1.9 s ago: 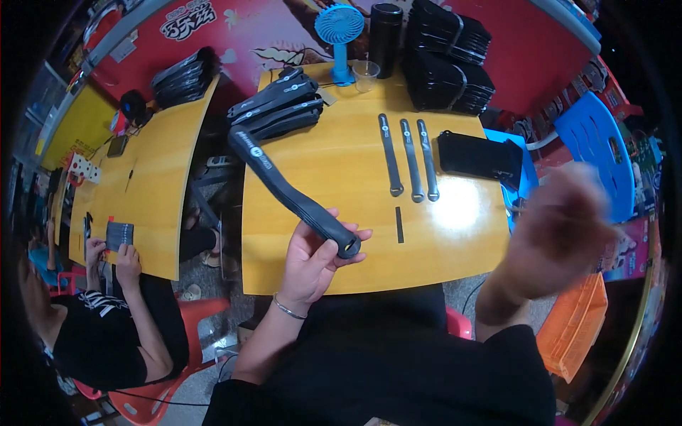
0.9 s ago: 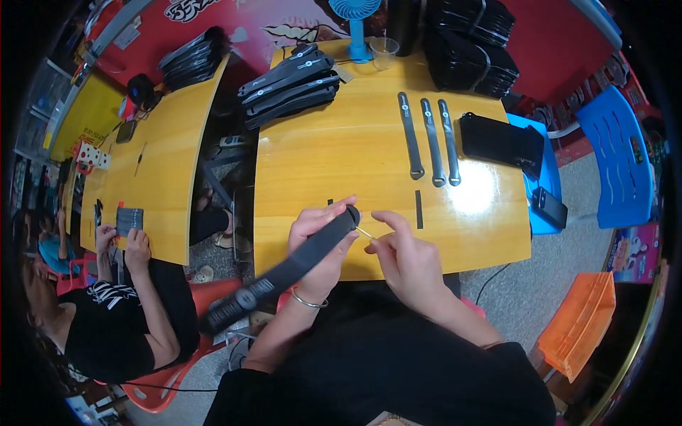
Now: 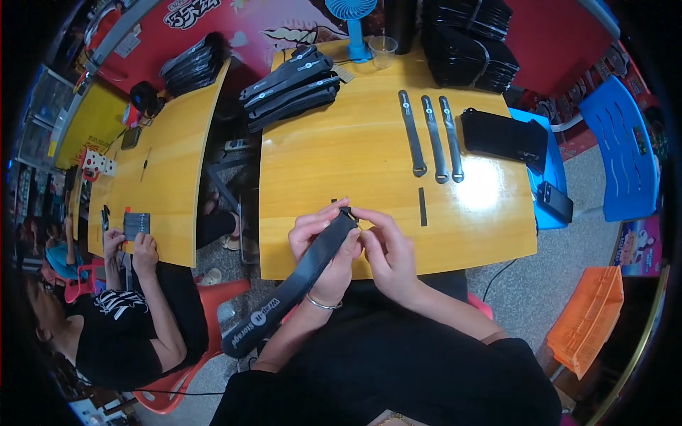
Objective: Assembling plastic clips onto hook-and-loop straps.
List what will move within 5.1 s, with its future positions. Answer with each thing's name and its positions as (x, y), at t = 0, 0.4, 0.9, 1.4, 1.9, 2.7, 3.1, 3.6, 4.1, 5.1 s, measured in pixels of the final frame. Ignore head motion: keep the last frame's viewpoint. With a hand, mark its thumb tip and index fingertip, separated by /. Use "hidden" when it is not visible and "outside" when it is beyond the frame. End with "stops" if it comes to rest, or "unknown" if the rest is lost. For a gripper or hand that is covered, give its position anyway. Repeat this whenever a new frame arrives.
stack of gray hook-and-loop straps: (298, 282) (270, 217) (294, 186) (352, 186) (349, 173) (277, 198) (285, 196) (294, 194) (293, 194) (267, 228)
thin wooden toothpick: (355, 223) (351, 210) (355, 218) (369, 235) hidden hidden hidden (412, 152) (388, 160) (362, 238)
gray hook-and-loop strap: hidden hidden hidden hidden (374, 248) (377, 126) (378, 133) (380, 138) (382, 132) (396, 136)
left hand: (360, 228)/(332, 219) (361, 219)/(342, 189) (349, 230)/(350, 210) (348, 254)/(354, 214) (353, 215)/(365, 210) (270, 227)/(298, 230) unknown
right hand: (366, 232)/(358, 208) (366, 219)/(360, 202) (380, 222)/(367, 210) (399, 237)/(393, 229) (376, 240)/(368, 221) (405, 149)/(400, 136) (396, 174)/(399, 150) (420, 153)/(418, 142) (395, 163)/(393, 148) (378, 244)/(362, 215)

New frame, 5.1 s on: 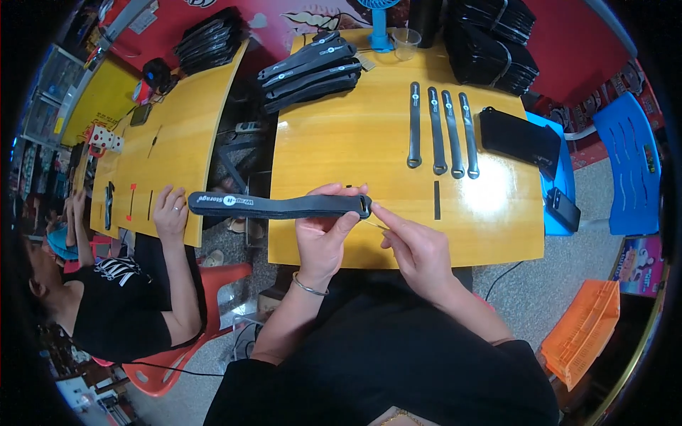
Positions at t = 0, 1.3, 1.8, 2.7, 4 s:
stack of gray hook-and-loop straps: (280, 208) (309, 270) (279, 209) (301, 179) (316, 174)
thin wooden toothpick: (377, 225) (371, 208) (361, 201) (363, 197) (385, 230)
left hand: (359, 213)/(341, 181) (362, 207)/(351, 197) (359, 205)/(334, 172) (368, 205)/(361, 175) (349, 226)/(362, 211)
right hand: (393, 232)/(379, 201) (379, 213)/(378, 179) (376, 210)/(371, 185) (388, 205)/(378, 192) (401, 239)/(395, 216)

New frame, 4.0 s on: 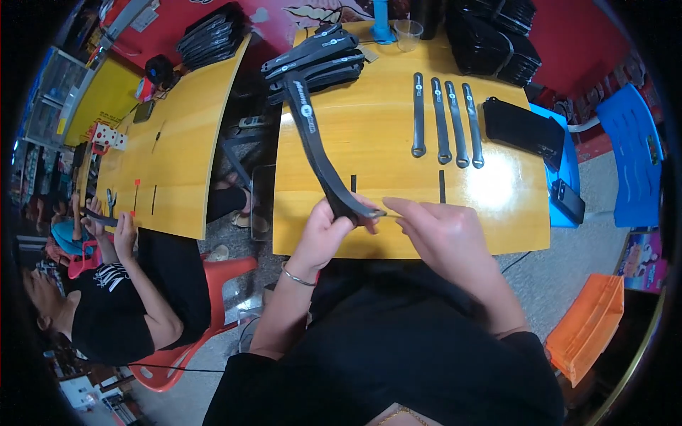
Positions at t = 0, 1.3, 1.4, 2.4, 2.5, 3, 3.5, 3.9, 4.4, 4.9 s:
stack of gray hook-and-loop straps: (321, 162) (272, 174) (271, 171) (271, 159) (267, 164) (279, 180) (268, 204) (269, 211) (269, 238) (265, 238)
thin wooden toothpick: (391, 216) hidden hidden (398, 137) (392, 133) (375, 210) (369, 217) (370, 219) (365, 219) (361, 219)
gray hook-and-loop strap: hidden (423, 49) (406, 49) (401, 105) stops
left hand: (354, 215)/(367, 200) (268, 205)/(295, 207) (271, 202)/(295, 201) (293, 183)/(304, 163) (303, 186)/(307, 162) (344, 198)/(336, 167) (351, 209)/(331, 178) (350, 211)/(328, 182) (352, 211)/(328, 191) (349, 210)/(324, 189)
right hand: (407, 226)/(401, 203) (448, 48)/(445, 38) (426, 74)/(422, 65) (402, 141)/(403, 129) (403, 140)/(403, 126) (392, 211)/(377, 177) (389, 225)/(371, 197) (389, 229)/(371, 198) (380, 235)/(365, 195) (371, 232)/(357, 197)

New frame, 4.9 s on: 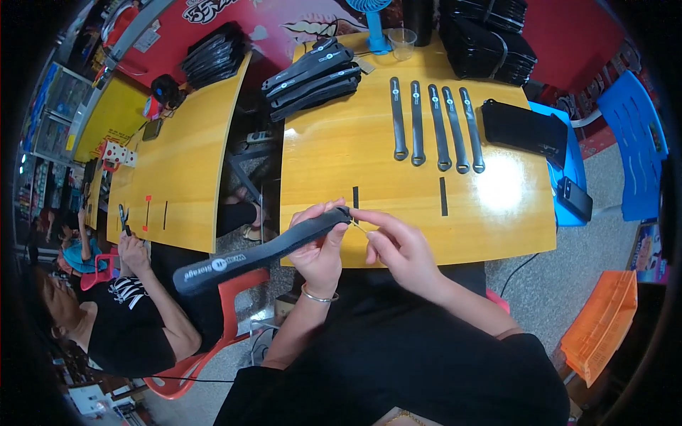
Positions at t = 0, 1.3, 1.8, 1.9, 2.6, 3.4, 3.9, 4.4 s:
stack of gray hook-and-loop straps: (269, 251) (274, 199) (285, 214) (290, 227) (288, 213) (343, 187) (305, 203) (300, 246)
thin wooden toothpick: (360, 230) (354, 201) hidden hidden hidden hidden (389, 262) (413, 194)
gray hook-and-loop strap: hidden hidden hidden hidden hidden (378, 218) (338, 253) (468, 106)
left hand: (348, 222)/(324, 203) (358, 215)/(336, 180) (358, 217)/(351, 189) (359, 217)/(356, 196) (362, 222)/(360, 215) (364, 263)/(361, 268) (350, 226)/(360, 214) (304, 270)/(306, 272)
right hand: (371, 243)/(355, 209) (374, 215)/(363, 201) (369, 220)/(366, 202) (368, 219)/(367, 202) (372, 222)/(370, 218) (410, 185)/(408, 184) (373, 247)/(359, 237) (531, 72)/(520, 66)

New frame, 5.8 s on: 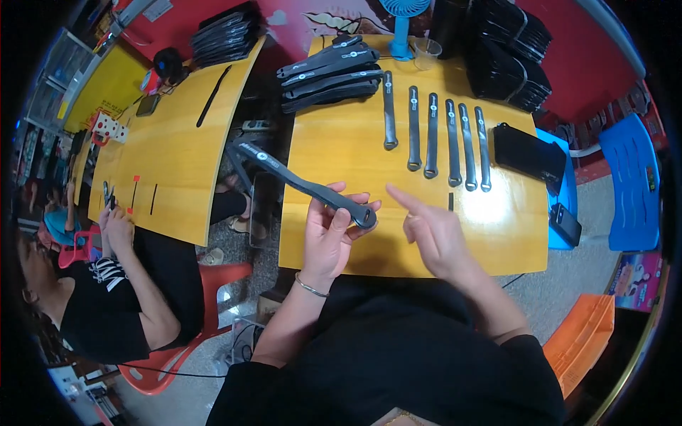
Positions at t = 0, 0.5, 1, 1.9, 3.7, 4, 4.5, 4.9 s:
stack of gray hook-and-loop straps: (303, 184) (291, 217) (289, 220) (285, 218) (328, 183) (382, 198) (329, 204) (331, 243)
thin wooden toothpick: (426, 178) (387, 237) (386, 238) hidden hidden hidden hidden hidden
gray hook-and-loop strap: hidden hidden hidden hidden hidden (420, 233) (381, 255) (410, 169)
left hand: (346, 207)/(345, 182) (372, 228)/(348, 195) (374, 229)/(348, 198) (382, 230)/(353, 193) (382, 237)/(388, 244) (383, 266)/(377, 270) (368, 247)/(376, 238) (314, 278)/(321, 277)
right hand: (410, 215)/(398, 188) (396, 249)/(393, 215) (395, 249)/(390, 217) (388, 237)/(382, 213) (392, 242)/(387, 227) (447, 206)/(445, 204) (408, 243)/(406, 237) (474, 94)/(470, 95)

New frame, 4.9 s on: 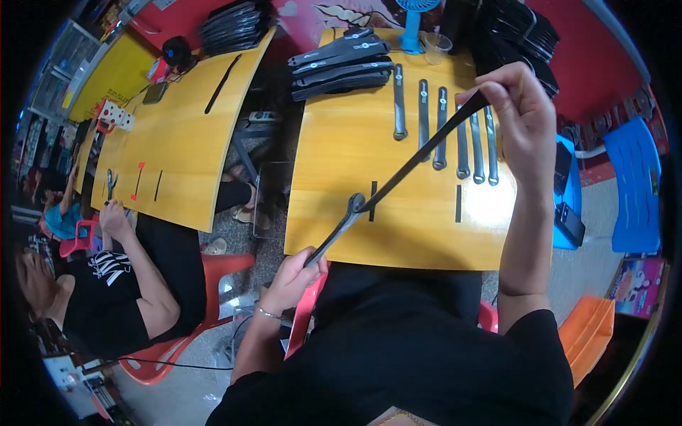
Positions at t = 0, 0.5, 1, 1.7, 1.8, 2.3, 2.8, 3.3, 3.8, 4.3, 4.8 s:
stack of gray hook-and-loop straps: (337, 231) (259, 213) (255, 200) (307, 179) (305, 182) (300, 201) (304, 215) (296, 210) (379, 123) (313, 190) (316, 165)
thin wooden toothpick: hidden hidden (391, 193) (398, 228) (395, 229) (392, 229) (390, 225) (391, 219) hidden hidden hidden
gray hook-and-loop strap: (423, 152) (342, 89) (317, 155) stops
left hand: (318, 266)/(326, 265) (273, 238)/(297, 235) (274, 218)/(289, 184) (355, 202)/(357, 179) (359, 205)/(357, 179) (373, 216)/(362, 188) (382, 217)/(367, 190) (384, 213)/(365, 184) (388, 209)/(363, 190) (385, 204)/(384, 194) (389, 207)/(387, 198)
right hand: (486, 83)/(481, 84) (375, 128)/(366, 123) (333, 209)/(333, 198) (403, 237)/(398, 203) (404, 238)/(398, 202) (400, 239)/(393, 204) (403, 235)/(394, 202) (398, 225)/(387, 201) (399, 216)/(390, 199) (405, 215)/(396, 193) (409, 212)/(401, 198)

